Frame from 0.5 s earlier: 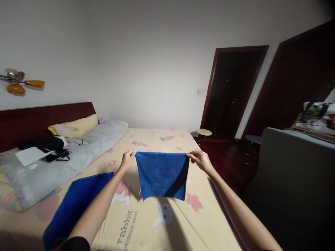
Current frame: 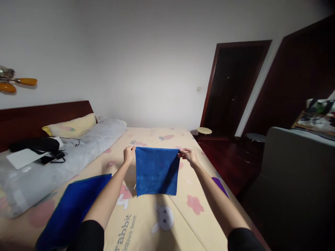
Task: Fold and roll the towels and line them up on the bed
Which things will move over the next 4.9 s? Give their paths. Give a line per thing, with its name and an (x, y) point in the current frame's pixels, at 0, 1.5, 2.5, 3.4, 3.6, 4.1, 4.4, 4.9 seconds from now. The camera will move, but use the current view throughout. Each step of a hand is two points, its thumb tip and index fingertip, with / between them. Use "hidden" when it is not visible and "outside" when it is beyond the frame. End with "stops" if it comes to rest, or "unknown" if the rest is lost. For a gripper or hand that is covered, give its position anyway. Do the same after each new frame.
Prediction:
light blue towel: (157, 171) (161, 216) (160, 208) (160, 208) (160, 208) (160, 208) (160, 208) (161, 199)
left hand: (138, 145)/(136, 145) (136, 244)/(140, 233) (152, 233)/(153, 218) (155, 217)/(159, 204) (158, 217)/(160, 205) (148, 198)/(148, 190) (146, 192)/(146, 186) (145, 191)/(146, 185)
right hand: (179, 146)/(180, 152) (184, 238)/(183, 231) (167, 234)/(168, 218) (162, 219)/(161, 206) (162, 219)/(160, 206) (171, 199)/(171, 191) (175, 191)/(175, 188) (177, 190)/(175, 187)

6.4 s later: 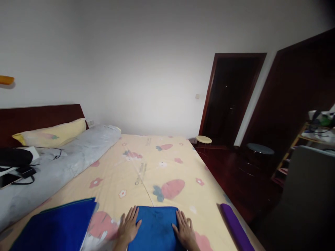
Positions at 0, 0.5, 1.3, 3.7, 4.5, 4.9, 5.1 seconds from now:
light blue towel: (157, 231) (157, 231) (157, 231) outside outside outside outside
left hand: (140, 220)/(138, 208) (143, 245)/(145, 229) outside outside outside outside outside
right hand: (170, 224)/(174, 211) outside/(167, 235) outside unknown

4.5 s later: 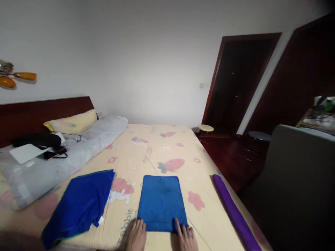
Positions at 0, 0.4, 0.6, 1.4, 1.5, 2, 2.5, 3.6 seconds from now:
left hand: (142, 232)/(146, 224) (155, 245)/(161, 227) (150, 242)/(156, 227) (135, 218)/(140, 215) (136, 216)/(140, 212) (146, 224)/(150, 215) (137, 228)/(144, 216) (135, 219)/(139, 216)
right hand: (178, 236)/(174, 225) (164, 241)/(162, 226) (168, 244)/(166, 228) (186, 223)/(180, 219) (186, 220)/(180, 215) (176, 227)/(170, 218) (185, 232)/(179, 219) (186, 221)/(182, 216)

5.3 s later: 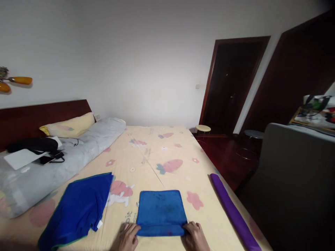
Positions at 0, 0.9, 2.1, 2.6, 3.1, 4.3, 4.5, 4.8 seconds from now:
light blue towel: (161, 213) (161, 207) (161, 209) (161, 210) (161, 210) (161, 204) (160, 200) (160, 199)
left hand: (132, 235)/(141, 226) (141, 228)/(147, 214) (135, 221)/(142, 215) (148, 219)/(154, 206) (145, 227)/(149, 212) (141, 207)/(143, 199) (140, 199)/(141, 198) (149, 201)/(152, 192)
right hand: (189, 233)/(182, 228) (179, 226)/(177, 211) (186, 219)/(180, 212) (172, 217)/(168, 205) (179, 224)/(177, 210) (181, 205)/(178, 198) (181, 199)/(179, 195) (170, 204)/(165, 191)

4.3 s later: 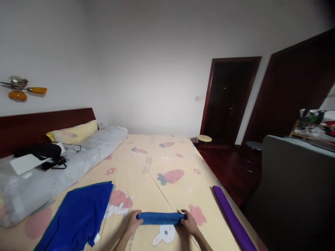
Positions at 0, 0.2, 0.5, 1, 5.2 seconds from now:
light blue towel: (161, 218) (161, 214) (160, 212) (162, 211) (223, 220)
royal blue towel with white tag: (79, 217) (79, 217) (79, 217) (79, 217) (127, 222)
left hand: (140, 221)/(142, 213) (140, 212)/(141, 211) (149, 215)/(153, 205) (141, 223)/(146, 208) (156, 209)/(156, 210)
right hand: (183, 221)/(180, 212) (183, 213)/(180, 209) (171, 219)/(166, 204) (173, 222)/(171, 208) (180, 231)/(174, 237)

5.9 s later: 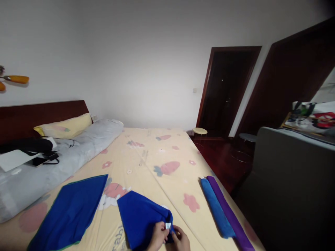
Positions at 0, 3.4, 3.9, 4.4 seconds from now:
royal blue towel with white tag: (141, 218) hidden (157, 215) (157, 215)

